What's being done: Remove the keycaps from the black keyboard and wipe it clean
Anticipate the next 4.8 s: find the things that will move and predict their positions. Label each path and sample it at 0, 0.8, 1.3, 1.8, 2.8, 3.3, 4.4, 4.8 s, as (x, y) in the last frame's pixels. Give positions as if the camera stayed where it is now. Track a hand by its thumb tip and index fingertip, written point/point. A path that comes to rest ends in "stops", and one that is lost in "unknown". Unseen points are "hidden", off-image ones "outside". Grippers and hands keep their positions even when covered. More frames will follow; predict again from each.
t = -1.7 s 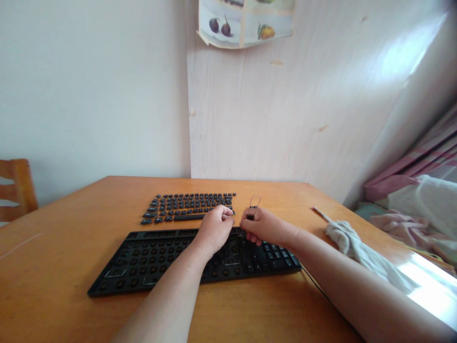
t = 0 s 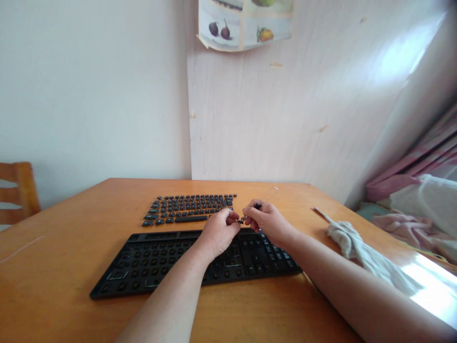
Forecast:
wire keycap puller with black handle: (256, 208) (252, 216) (249, 222) (260, 197) (255, 205) (270, 196) (252, 228) (251, 228)
black keycap: (241, 221) (237, 221) (236, 218) (249, 198) (254, 205) (256, 209) stops
right hand: (245, 210)/(248, 215) (242, 217)/(236, 213) (242, 225)/(236, 221) (254, 200)/(251, 198) (250, 209)/(249, 207) (256, 196)/(252, 198) (243, 234)/(248, 241) (244, 234)/(246, 240)

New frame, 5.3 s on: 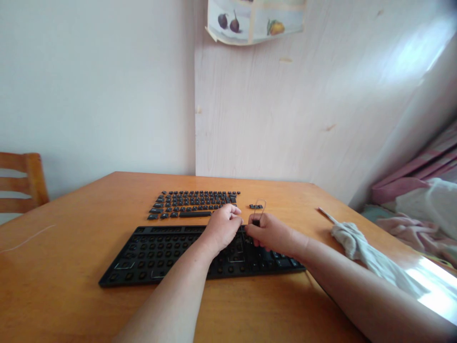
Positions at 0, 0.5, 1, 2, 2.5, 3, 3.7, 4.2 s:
wire keycap puller with black handle: (256, 223) (254, 227) (257, 222) (266, 210) (268, 208) (258, 216) (259, 220) (268, 207)
black keycap: hidden hidden hidden (249, 221) (243, 221) (244, 219) (244, 217) (259, 206)
right hand: (248, 230)/(251, 236) (248, 234)/(248, 239) (248, 230)/(252, 235) (253, 212)/(256, 218) (254, 207)/(253, 211) (250, 220)/(245, 214) (250, 222)/(246, 217) (263, 210)/(260, 206)

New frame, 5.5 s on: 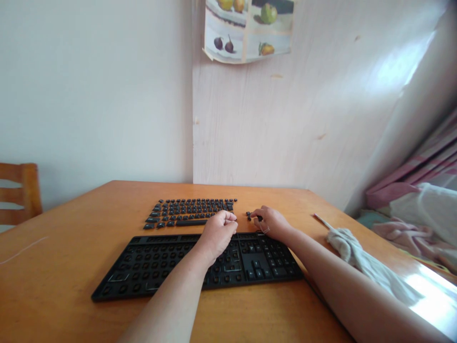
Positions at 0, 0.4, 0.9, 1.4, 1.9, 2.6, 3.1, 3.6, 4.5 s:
wire keycap puller with black handle: (260, 218) (259, 219) (258, 219) (258, 219) (269, 211) (254, 231) (259, 225) (268, 212) (257, 225)
black keycap: hidden hidden hidden hidden hidden hidden hidden (252, 229) (240, 223)
right hand: (256, 220)/(251, 218) (254, 221)/(250, 218) (253, 222)/(248, 218) (253, 221)/(249, 217) (257, 217)/(255, 216) (247, 239)/(253, 245) (249, 235)/(255, 240) (255, 216)/(259, 222) (246, 229)/(243, 221)

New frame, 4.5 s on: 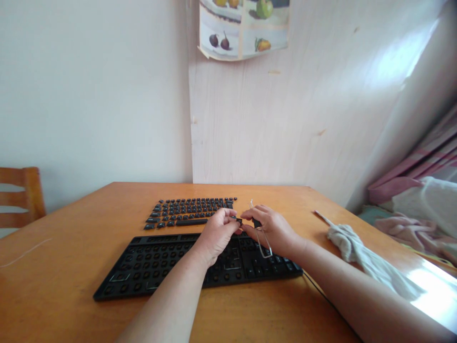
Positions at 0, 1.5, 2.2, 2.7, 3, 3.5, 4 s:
wire keycap puller with black handle: (256, 223) (264, 215) (262, 216) (263, 216) (263, 216) (263, 216) (274, 207)
black keycap: (239, 221) (254, 216) stops
right hand: (245, 227)/(242, 220) (259, 218)/(256, 215) (260, 218)/(254, 216) (261, 218)/(257, 217) (261, 218)/(257, 217) (260, 218)/(255, 216) (263, 214)/(263, 216)

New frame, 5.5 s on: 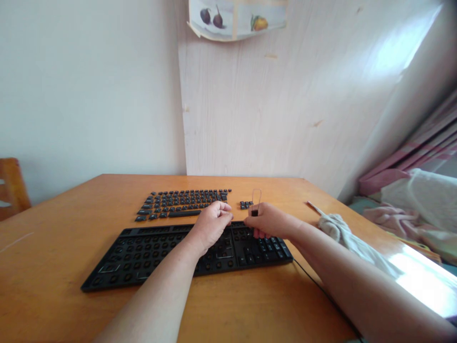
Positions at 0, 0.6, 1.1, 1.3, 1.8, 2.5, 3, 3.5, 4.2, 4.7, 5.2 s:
wire keycap puller with black handle: (255, 212) (260, 201) (257, 205) (252, 212) (263, 199) (261, 206) (261, 205) (261, 205) (263, 215) (256, 213) (262, 212)
black keycap: hidden (243, 213) (236, 213) (235, 213) (250, 197) (252, 206) (252, 207) (252, 206) hidden hidden (252, 208)
left hand: (234, 215)/(232, 211) (242, 217)/(240, 212) (239, 215)/(235, 208) (238, 214)/(235, 206) (229, 207)/(226, 202) (226, 208)/(225, 206) (226, 208)/(226, 206) (229, 210)/(227, 207) (230, 210)/(228, 207) (230, 213)/(229, 210) (227, 215)/(229, 214)
right hand: (247, 224)/(252, 227) (244, 202)/(249, 210) (244, 206)/(239, 204) (241, 217)/(239, 212) (254, 202)/(252, 199) (256, 207)/(255, 206) (258, 208)/(255, 207) (260, 207)/(254, 205) (253, 227)/(255, 229) (248, 226)/(244, 226) (253, 220)/(255, 222)

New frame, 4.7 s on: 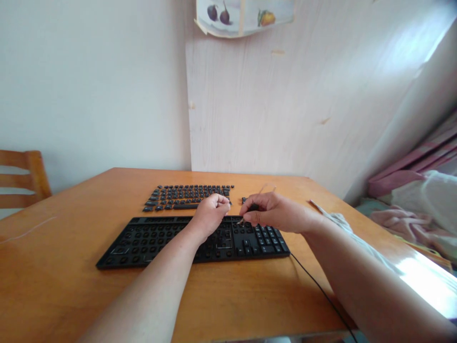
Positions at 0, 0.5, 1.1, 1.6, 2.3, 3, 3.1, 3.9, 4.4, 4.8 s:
wire keycap puller with black handle: (254, 208) (261, 207) (260, 225) (253, 237) (256, 240) (258, 230) (258, 229) (265, 212) (267, 205) (268, 203)
black keycap: hidden hidden hidden hidden hidden hidden hidden (252, 233) (252, 218) (251, 215)
left hand: (231, 208)/(230, 204) (228, 209)/(230, 209) (229, 218)/(229, 220) (228, 219)/(228, 221) (230, 222)/(230, 224) (231, 223)/(231, 224) (232, 223)/(231, 223) (231, 219)/(231, 217) (250, 225)/(255, 212) (250, 224)/(256, 204)
right hand: (246, 219)/(243, 219) (251, 214)/(253, 216) (252, 231)/(256, 236) (247, 241)/(252, 248) (246, 252)/(254, 259) (246, 239)/(253, 248) (247, 237)/(253, 247) (255, 221)/(260, 225) (254, 209)/(258, 214) (257, 204)/(259, 211)

